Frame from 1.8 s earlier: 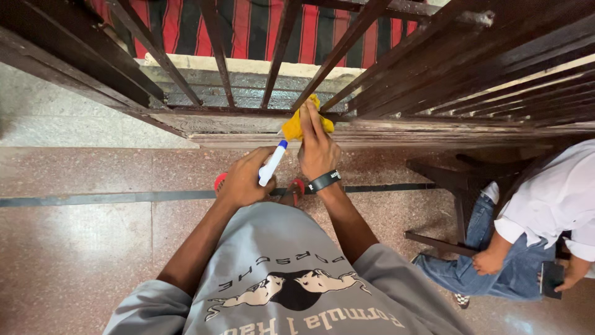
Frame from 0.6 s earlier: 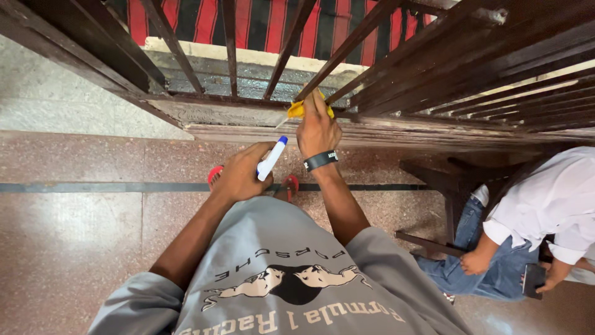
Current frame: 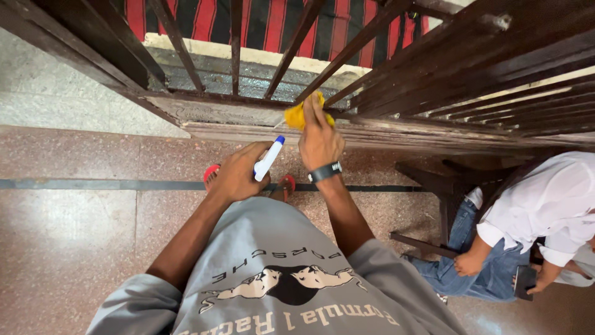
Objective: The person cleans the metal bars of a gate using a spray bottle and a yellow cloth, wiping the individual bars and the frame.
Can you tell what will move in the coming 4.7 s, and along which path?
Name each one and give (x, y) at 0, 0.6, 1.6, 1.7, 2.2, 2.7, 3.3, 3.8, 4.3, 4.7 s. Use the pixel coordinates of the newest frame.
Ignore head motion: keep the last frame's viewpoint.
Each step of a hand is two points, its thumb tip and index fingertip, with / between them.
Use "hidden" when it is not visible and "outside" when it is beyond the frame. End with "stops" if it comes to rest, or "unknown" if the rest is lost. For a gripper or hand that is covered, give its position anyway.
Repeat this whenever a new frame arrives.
yellow cloth: (304, 114) (308, 117) (306, 120) (311, 119) (337, 121) (333, 118) (334, 116) (335, 116) (336, 112) (332, 110)
right hand: (312, 123)/(310, 97) (315, 131)/(311, 99) (315, 130)/(307, 105) (320, 132)/(311, 108) (332, 126)/(348, 104) (334, 119)/(346, 104) (335, 121)/(345, 107) (336, 117)/(350, 104) (340, 113)/(347, 112) (337, 113)/(343, 110)

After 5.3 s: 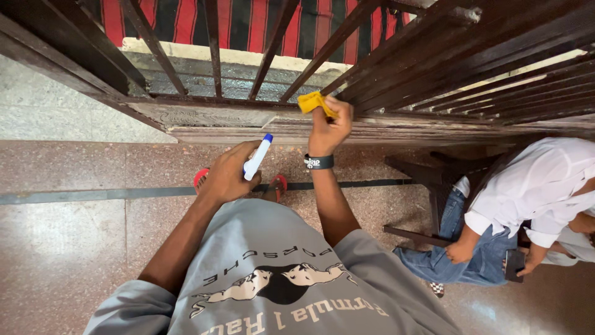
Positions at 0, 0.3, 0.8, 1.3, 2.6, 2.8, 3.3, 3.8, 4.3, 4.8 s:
yellow cloth: (314, 103) (320, 101) (315, 102) (312, 101) (316, 97) (326, 92) (319, 94) (349, 95) (338, 76) (339, 75)
right hand: (322, 107)/(329, 103) (323, 104)/(330, 101) (317, 104)/(326, 101) (318, 101)/(326, 97) (320, 94)/(329, 89) (328, 89)/(339, 82) (323, 90)/(330, 90) (358, 103)/(366, 92) (340, 79)/(356, 75) (339, 87)/(343, 76)

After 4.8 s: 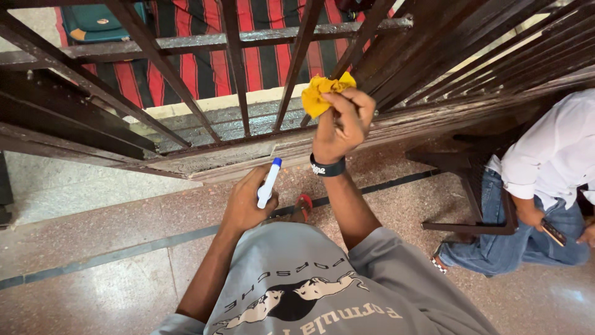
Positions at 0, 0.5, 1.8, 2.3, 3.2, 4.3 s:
yellow cloth: (324, 94) (328, 89) (314, 111) (319, 105) (349, 61) (354, 52)
right hand: (329, 104)/(328, 95) (318, 98)/(331, 94) (312, 110)/(325, 103) (316, 101)/(329, 97) (344, 58)/(367, 52) (351, 58)/(364, 52)

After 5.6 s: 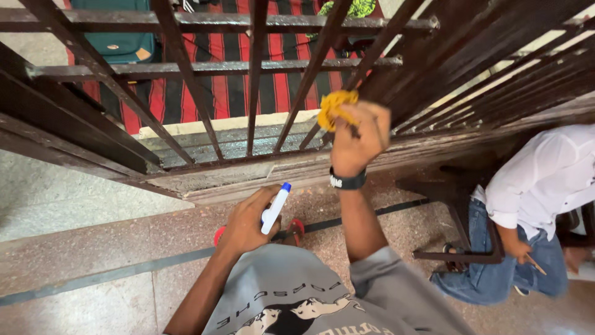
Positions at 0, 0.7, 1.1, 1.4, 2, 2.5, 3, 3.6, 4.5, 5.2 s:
white spray bottle with blue nozzle: (273, 210) (273, 209) (270, 206) (270, 206) (274, 207) (268, 202) (272, 204) (267, 192) (267, 198) (269, 199)
yellow cloth: (336, 109) (350, 89) (355, 86) (331, 117) (336, 98) (330, 108) (320, 124) (310, 135) (302, 137) (306, 142)
left hand: (274, 221)/(280, 187) (275, 220)/(279, 186) (275, 217)/(276, 184) (274, 217)/(277, 184) (277, 219)/(282, 182) (272, 211)/(276, 175) (276, 215)/(279, 179) (271, 208)/(272, 177) (271, 213)/(270, 183) (271, 213)/(272, 183)
right hand: (340, 111)/(344, 104) (344, 96)/(356, 90) (357, 96)/(364, 90) (339, 118)/(344, 110) (338, 98)/(346, 94) (337, 106)/(340, 106) (327, 127)/(332, 123) (316, 140)/(322, 131) (309, 144)/(308, 127) (310, 148)/(307, 135)

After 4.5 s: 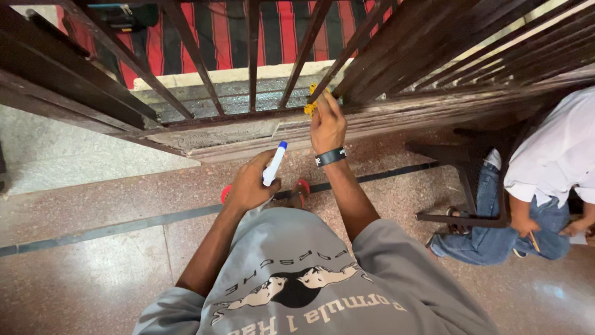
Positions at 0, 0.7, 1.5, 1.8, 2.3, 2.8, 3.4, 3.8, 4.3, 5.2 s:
yellow cloth: (311, 101) (315, 107) (315, 104) (316, 106) (289, 102) (288, 105) (291, 107) (292, 112) (290, 102) (289, 93)
right hand: (319, 109)/(319, 91) (320, 114)/(317, 99) (316, 114)/(314, 100) (317, 114)/(315, 102) (298, 118)/(292, 94) (293, 117)/(287, 101) (295, 123)/(289, 107) (301, 121)/(300, 105) (294, 114)/(294, 93) (290, 106)/(288, 89)

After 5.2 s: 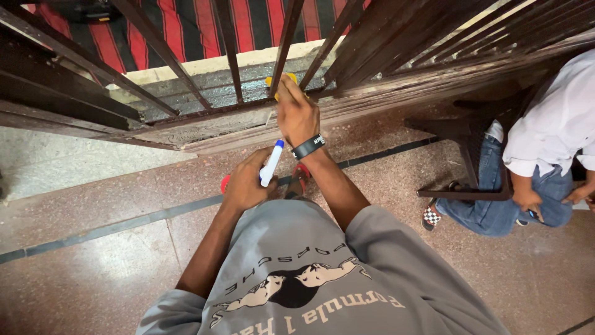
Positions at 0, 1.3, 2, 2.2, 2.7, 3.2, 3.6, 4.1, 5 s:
white spray bottle with blue nozzle: (270, 166) (258, 162) (252, 156) (254, 156) (254, 157) (254, 158) (251, 159) (247, 157) (233, 167)
yellow cloth: (281, 86) (308, 107) (304, 107) (292, 110) (294, 110) (312, 104) (287, 112) (298, 110) (259, 113)
left hand: (274, 182)/(273, 147) (265, 175)/(261, 145) (259, 171)/(261, 142) (260, 171)/(261, 138) (261, 171)/(259, 139) (262, 171)/(258, 140) (257, 171)/(253, 140) (254, 171)/(247, 138) (241, 183)/(231, 150)
right hand: (283, 99)/(279, 81) (315, 109)/(316, 97) (278, 130)/(295, 100) (267, 140)/(273, 107) (269, 136)/(281, 106) (282, 127)/(296, 102) (269, 136)/(271, 112) (269, 138)/(282, 111) (248, 143)/(252, 115)

